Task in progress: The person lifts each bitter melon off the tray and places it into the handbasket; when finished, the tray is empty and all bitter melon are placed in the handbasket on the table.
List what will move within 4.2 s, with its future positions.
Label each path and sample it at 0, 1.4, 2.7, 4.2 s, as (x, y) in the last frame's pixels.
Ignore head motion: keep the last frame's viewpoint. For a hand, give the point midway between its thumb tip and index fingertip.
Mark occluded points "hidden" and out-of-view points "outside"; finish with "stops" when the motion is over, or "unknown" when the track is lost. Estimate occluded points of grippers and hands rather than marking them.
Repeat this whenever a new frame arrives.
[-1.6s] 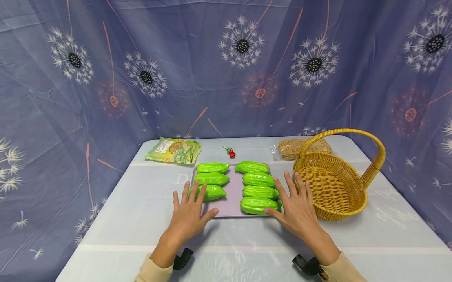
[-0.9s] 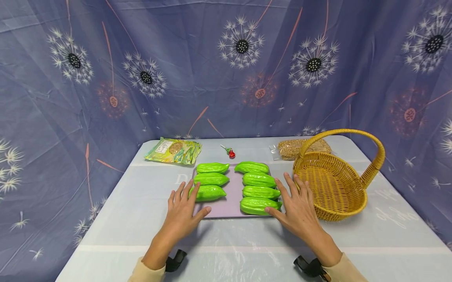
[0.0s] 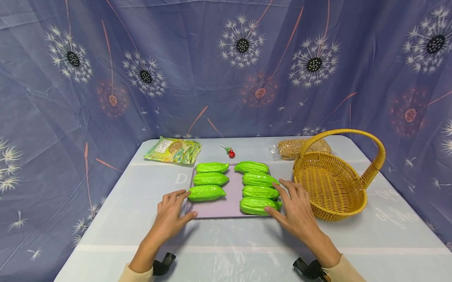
green bitter melon: (259, 206) (259, 206) (258, 205) (283, 190)
right hand: (270, 197) (264, 206) (259, 208) (288, 192)

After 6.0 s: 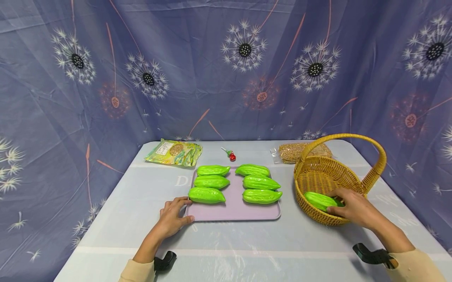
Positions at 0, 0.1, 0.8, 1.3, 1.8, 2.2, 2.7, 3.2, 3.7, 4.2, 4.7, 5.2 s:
right hand: (328, 205) (328, 207) (328, 206) (324, 201) (324, 206) (325, 207) (326, 206) (325, 205) (320, 198) (308, 195) (294, 196) (277, 197)

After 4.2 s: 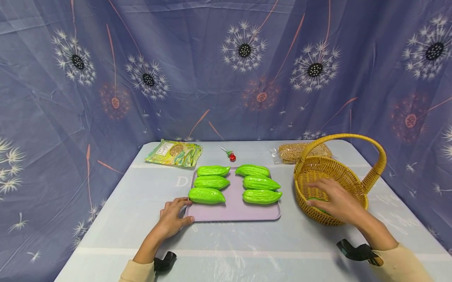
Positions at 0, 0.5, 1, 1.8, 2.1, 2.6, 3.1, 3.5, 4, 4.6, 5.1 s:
green bitter melon: (261, 197) (261, 197) (261, 197) (261, 197) (261, 197) (260, 196) (260, 196) (264, 194) (277, 188) (296, 185) (310, 183)
right hand: (308, 195) (293, 196) (277, 197) (264, 198) (263, 198) (262, 198) (262, 198) (266, 197) (280, 192) (300, 188) (315, 186)

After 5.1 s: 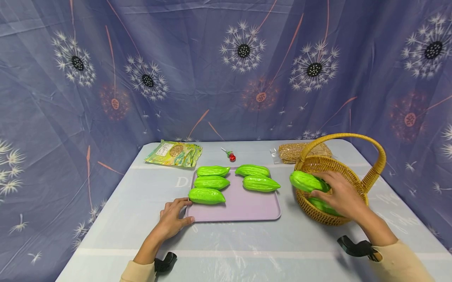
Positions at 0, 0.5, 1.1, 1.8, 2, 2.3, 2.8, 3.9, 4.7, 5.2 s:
green bitter melon: (309, 183) (317, 183) (320, 186) (317, 189) stops
right hand: (315, 185) (324, 185) (327, 188) (323, 189) (322, 189) (323, 189) (322, 190) (322, 189) (321, 189) (318, 188)

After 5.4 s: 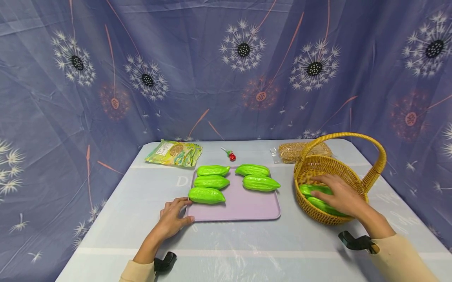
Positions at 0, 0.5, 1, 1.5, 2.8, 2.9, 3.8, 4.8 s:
right hand: (313, 188) (297, 189) (278, 190) (268, 187) (264, 183) (264, 183) (263, 187) (272, 190)

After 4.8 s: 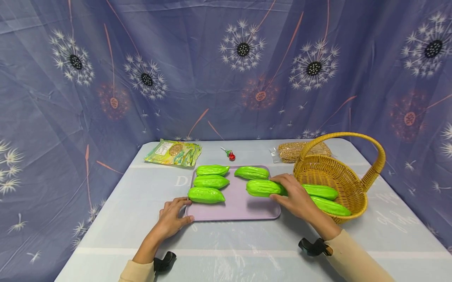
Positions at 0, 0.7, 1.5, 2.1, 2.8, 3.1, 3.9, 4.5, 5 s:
green bitter melon: (266, 188) (299, 181) (325, 175) (324, 169) (319, 169) (317, 175) (316, 177) stops
right hand: (272, 190) (306, 183) (332, 175) (330, 169) (324, 170) (323, 174) (321, 177) stops

